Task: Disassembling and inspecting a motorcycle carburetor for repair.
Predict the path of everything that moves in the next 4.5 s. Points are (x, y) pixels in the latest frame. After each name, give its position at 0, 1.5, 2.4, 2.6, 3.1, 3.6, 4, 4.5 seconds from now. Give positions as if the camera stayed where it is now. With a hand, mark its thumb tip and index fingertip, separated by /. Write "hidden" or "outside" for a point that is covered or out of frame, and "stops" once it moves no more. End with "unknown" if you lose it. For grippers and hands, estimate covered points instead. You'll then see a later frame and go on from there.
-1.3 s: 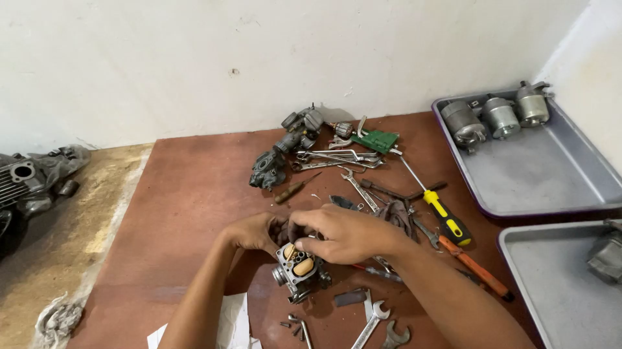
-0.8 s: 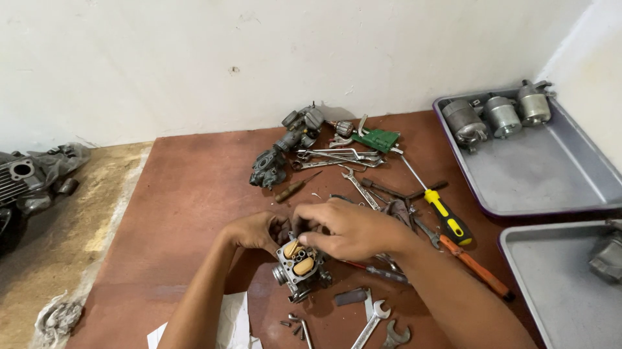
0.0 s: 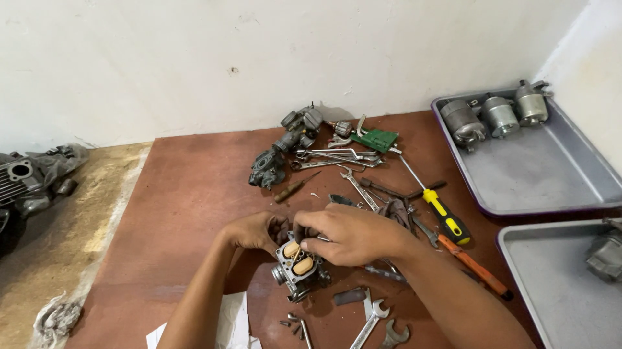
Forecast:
right hand: (305, 248)/(311, 239) (307, 246)/(309, 238) (312, 251)/(309, 240) (308, 255)/(302, 248) (308, 254)/(299, 250) (308, 256)/(308, 245) (310, 257)/(303, 248) (309, 255)/(302, 248)

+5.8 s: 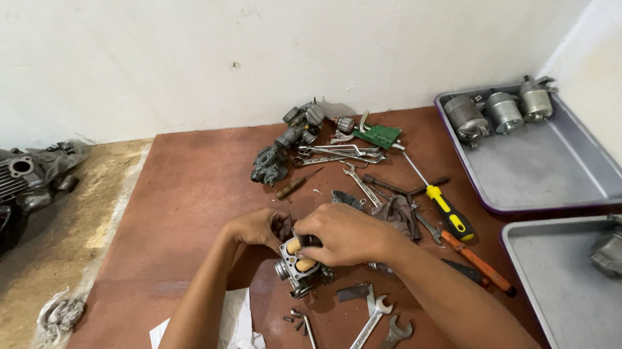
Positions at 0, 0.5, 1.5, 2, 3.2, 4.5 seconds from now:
right hand: (304, 257)/(311, 245) (290, 243)/(305, 245) (301, 238)/(325, 246) (312, 253)/(301, 246) (310, 254)/(310, 246) (326, 185)/(320, 185)

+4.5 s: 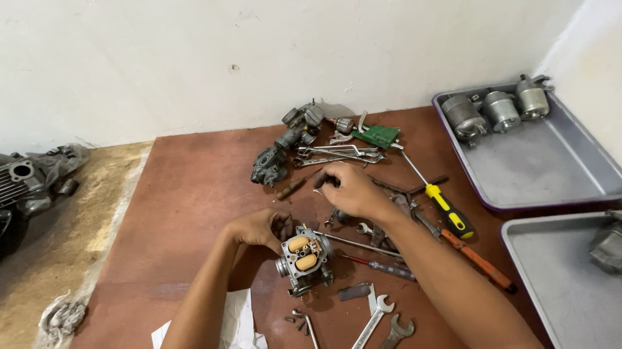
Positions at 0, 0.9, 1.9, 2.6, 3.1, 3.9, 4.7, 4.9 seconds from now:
small silver wrench: hidden hidden (328, 201) (328, 201) (326, 219) (323, 227) (327, 232) (327, 235)
left hand: (281, 255)/(289, 238) (282, 253)/(287, 238) (276, 237)/(286, 219) (284, 283)/(300, 212) (294, 290)/(316, 230) (293, 288)/(322, 234) stops
right hand: (325, 186)/(319, 187) (342, 213)/(333, 212) (337, 206)/(330, 194) (335, 204)/(330, 193) (333, 225)/(328, 214) (326, 235)/(316, 227) (326, 245)/(321, 231) (326, 246)/(321, 235)

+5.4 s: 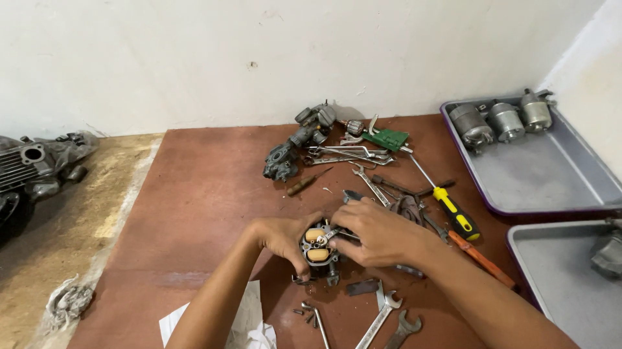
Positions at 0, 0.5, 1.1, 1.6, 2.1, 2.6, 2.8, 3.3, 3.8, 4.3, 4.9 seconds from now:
left hand: (302, 278)/(319, 213) (302, 276)/(322, 220) (301, 277)/(322, 220) (307, 275)/(321, 214) (310, 274)/(327, 218) (306, 275)/(320, 213) (307, 274)/(321, 214) (310, 275)/(326, 219) (311, 274)/(327, 219) (312, 276)/(328, 226) (312, 279)/(331, 234)
right hand: (334, 248)/(337, 230) (336, 258)/(345, 231) (336, 254)/(349, 239) (337, 252)/(348, 241) (336, 253)/(349, 240) (348, 254)/(349, 247) (336, 254)/(349, 242) (350, 260)/(356, 237) (338, 259)/(334, 229) (340, 262)/(336, 232) (339, 260)/(336, 234)

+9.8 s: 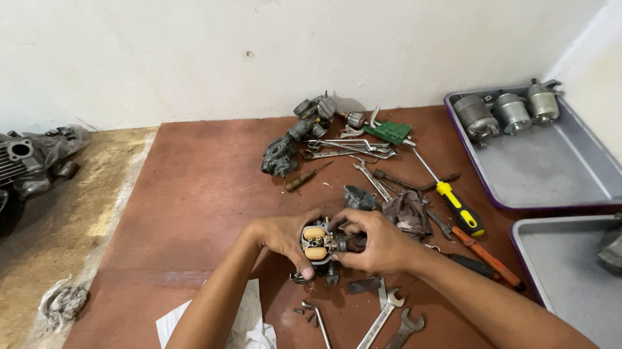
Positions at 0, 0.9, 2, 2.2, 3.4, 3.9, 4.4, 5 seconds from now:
small silver wrench: (338, 235) (338, 235) (336, 227) (335, 227) (317, 227) (315, 229) (317, 231) (326, 230)
left hand: (307, 276)/(325, 223) (307, 276)/(322, 218) (308, 277)/(317, 212) (308, 278)/(327, 226) (306, 276)/(323, 235) (305, 277)/(319, 254) (306, 278)/(320, 254) (307, 278)/(331, 225)
right hand: (338, 259)/(331, 230) (336, 256)/(333, 232) (336, 235)/(343, 222) (336, 236)/(340, 220) (313, 224)/(327, 215) (303, 222)/(315, 214) (301, 215)/(314, 211) (336, 237)/(333, 220)

